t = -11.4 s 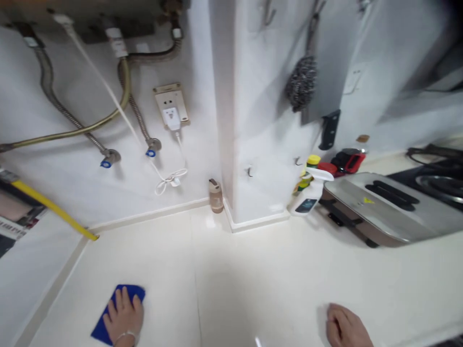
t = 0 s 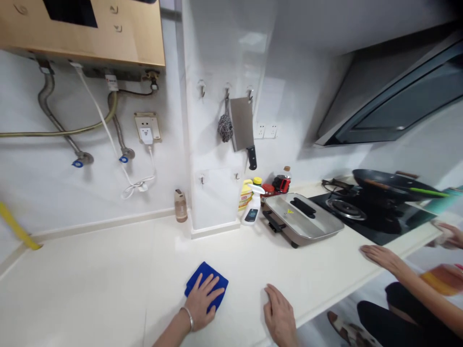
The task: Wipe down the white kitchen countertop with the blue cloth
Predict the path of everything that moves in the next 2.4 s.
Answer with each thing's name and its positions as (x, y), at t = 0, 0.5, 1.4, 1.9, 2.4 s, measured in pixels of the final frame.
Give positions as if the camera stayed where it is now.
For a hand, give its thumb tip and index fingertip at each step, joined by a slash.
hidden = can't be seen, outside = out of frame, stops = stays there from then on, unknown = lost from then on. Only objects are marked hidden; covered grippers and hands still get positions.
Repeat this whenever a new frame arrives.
left hand: (209, 312)/(225, 292) (216, 291)/(220, 290) (219, 286)/(219, 292) (204, 269)/(204, 282) (202, 278)/(201, 270)

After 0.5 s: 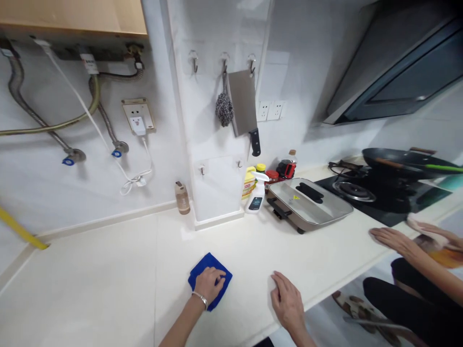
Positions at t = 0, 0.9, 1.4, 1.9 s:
left hand: (222, 279)/(226, 277) (225, 274)/(226, 280) (209, 259)/(210, 271) (207, 267)/(206, 260)

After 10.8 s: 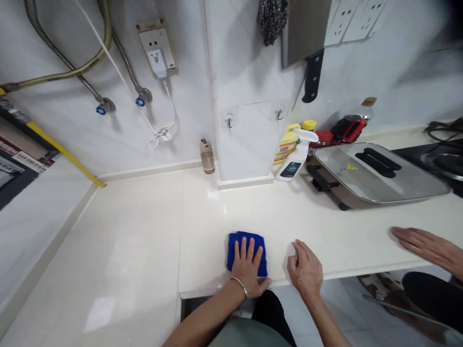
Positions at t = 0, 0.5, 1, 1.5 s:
blue cloth: (247, 254) (222, 268) (121, 296) (131, 284)
left hand: (273, 282)/(261, 246) (241, 296)/(237, 263) (143, 290)/(131, 276) (151, 277)/(135, 269)

